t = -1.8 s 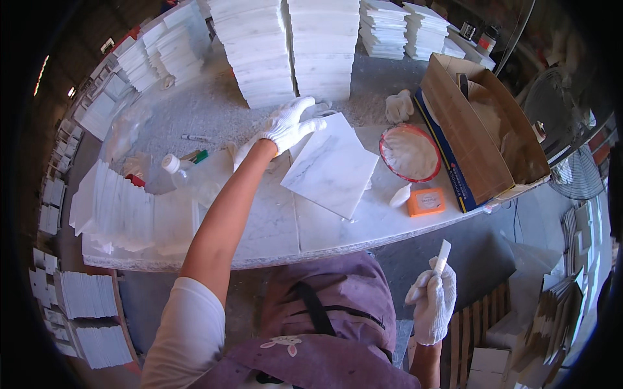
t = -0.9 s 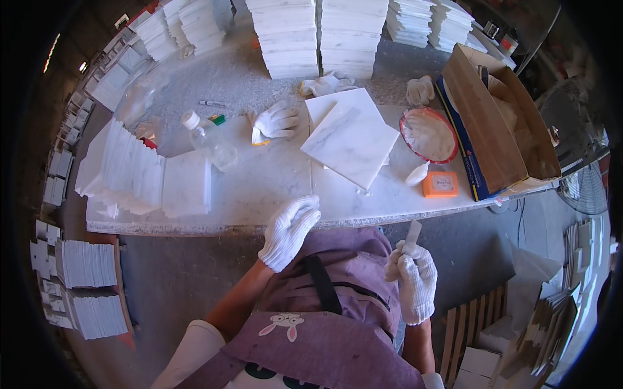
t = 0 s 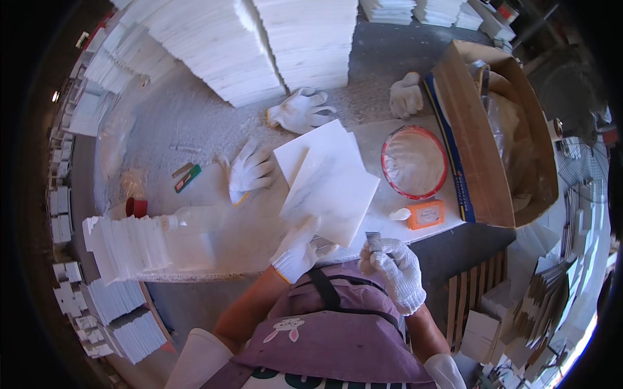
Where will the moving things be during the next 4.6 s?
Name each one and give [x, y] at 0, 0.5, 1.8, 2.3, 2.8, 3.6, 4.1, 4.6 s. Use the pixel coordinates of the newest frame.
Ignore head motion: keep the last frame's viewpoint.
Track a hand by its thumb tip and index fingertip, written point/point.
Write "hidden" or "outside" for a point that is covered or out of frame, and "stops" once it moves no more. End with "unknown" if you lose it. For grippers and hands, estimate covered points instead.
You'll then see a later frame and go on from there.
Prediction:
flat metal scraper blade: [374, 242] [421, 236] [384, 244] [373, 220] [360, 190] [341, 186] [335, 196] [339, 202]
square white marble tile with gray veins: [329, 197] [316, 192] [296, 187] [307, 193] [317, 185] stops
left hand: [316, 218]/[326, 213] [287, 207]/[287, 196] [266, 172]/[276, 173] [297, 174]/[283, 157] [322, 218]/[324, 174] [319, 230]/[315, 176] stops
right hand: [375, 257]/[370, 250] [424, 254]/[417, 247] [390, 265]/[386, 255] [376, 246]/[382, 222] [375, 209]/[375, 190] [363, 201]/[355, 182] [361, 205]/[349, 191] [364, 209]/[353, 194]

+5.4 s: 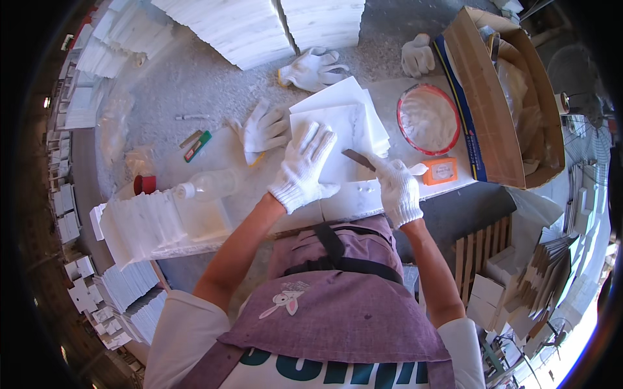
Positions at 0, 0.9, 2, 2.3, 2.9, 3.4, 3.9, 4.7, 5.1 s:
flat metal scraper blade: [360, 160] [357, 150] [362, 153] [357, 163] [367, 197] [364, 184] [362, 214] [435, 151] [422, 142]
right hand: [382, 174]/[373, 154] [382, 167]/[369, 149] [382, 167]/[371, 149] [384, 173]/[372, 156] [385, 209]/[379, 193] [375, 212]/[375, 186] [380, 228]/[375, 211] [450, 166]/[449, 155] [437, 155]/[432, 147]

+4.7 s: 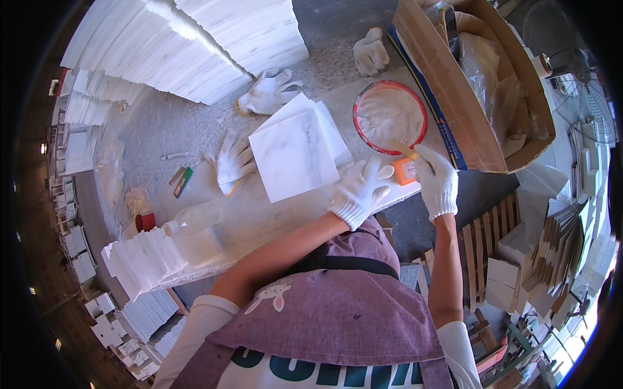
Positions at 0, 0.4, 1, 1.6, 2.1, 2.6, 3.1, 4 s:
flat metal scraper blade: [405, 150] [390, 143] [392, 147] [358, 181] [351, 176] [376, 178] [373, 171] [340, 174]
small white squeeze bottle: [386, 172] [383, 177] [361, 199] [267, 186] [266, 191] [267, 189] [271, 176] [281, 169]
left hand: [385, 188]/[375, 160] [383, 183]/[376, 169] [360, 211]/[361, 190] [284, 197]/[275, 175] [286, 202]/[273, 181] [292, 199]/[276, 173] [294, 184]/[284, 164] [300, 176]/[290, 159]
right hand: [423, 162]/[420, 150] [408, 153]/[403, 145] [410, 158]/[404, 150] [373, 195]/[371, 183] [367, 194]/[368, 180] [372, 203]/[365, 189] [373, 196]/[376, 168] [351, 187]/[345, 168]

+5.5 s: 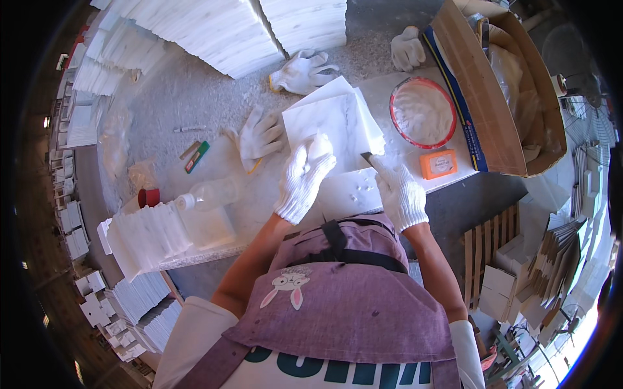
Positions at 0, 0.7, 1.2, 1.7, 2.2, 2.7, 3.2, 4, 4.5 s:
flat metal scraper blade: [370, 160] [377, 168] [397, 178] [400, 178] [402, 177] [402, 177] [402, 178] [409, 177] [406, 173]
small white squeeze bottle: [319, 147] [316, 148] [329, 153] [334, 154] [335, 153] [336, 153] [336, 152] [311, 162] [281, 176]
left hand: [332, 159]/[323, 141] [321, 159]/[313, 138] [328, 164]/[332, 141] [329, 162]/[336, 145] [332, 162]/[338, 144] [332, 162]/[339, 144] [333, 161]/[340, 144] [313, 169]/[304, 150] [288, 182]/[273, 170]
right hand: [381, 178]/[377, 157] [389, 186]/[384, 164] [402, 196]/[404, 176] [405, 197]/[406, 177] [407, 195]/[409, 176] [407, 195]/[409, 176] [407, 195]/[409, 177] [411, 194]/[416, 176] [409, 191]/[411, 172]

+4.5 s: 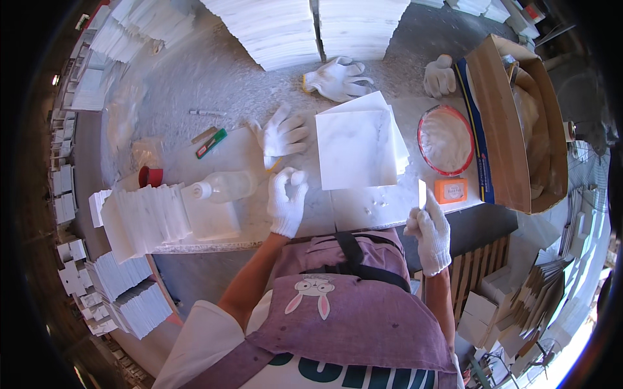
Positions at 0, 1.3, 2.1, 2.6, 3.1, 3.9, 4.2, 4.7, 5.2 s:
flat metal scraper blade: [422, 194] [435, 194] [433, 188] [438, 183] [418, 166] [403, 165] [384, 154] stops
left hand: [304, 186]/[290, 171] [374, 198]/[373, 161] [384, 188]/[393, 159] [377, 178]/[375, 144] [404, 190]/[402, 180] [365, 192]/[367, 143] [359, 191]/[359, 136] stops
right hand: [423, 213]/[425, 195] [432, 212]/[424, 205] [430, 207]/[425, 197] [436, 203]/[430, 194] [423, 194]/[427, 169] [420, 184]/[416, 166] [405, 168]/[399, 153] [402, 166]/[392, 152] [403, 165]/[392, 151]

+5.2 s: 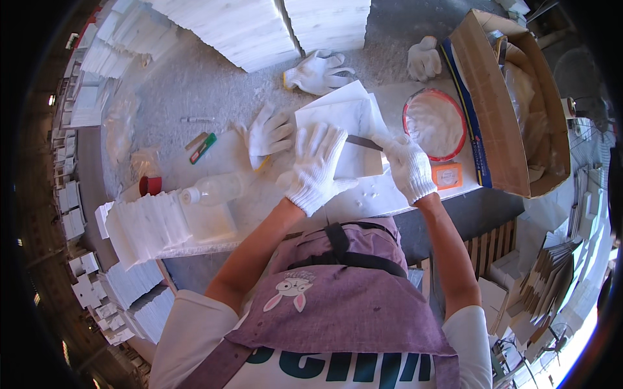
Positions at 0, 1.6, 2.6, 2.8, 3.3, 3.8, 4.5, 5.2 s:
flat metal scraper blade: [365, 143] [365, 157] [423, 189] [429, 191] [419, 188] [413, 193] [386, 173] [391, 173]
left hand: [351, 183]/[341, 131] [353, 183]/[343, 133] [379, 235]/[393, 210] [381, 216]/[392, 196] [371, 185]/[388, 164] [395, 222]/[396, 215] [394, 189]/[399, 189] [387, 196]/[383, 198]
right hand: [390, 154]/[377, 140] [391, 158]/[379, 145] [425, 211]/[425, 197] [427, 213]/[428, 198] [420, 212]/[419, 196] [409, 219]/[413, 204] [420, 183]/[411, 171] [400, 116]/[400, 103]

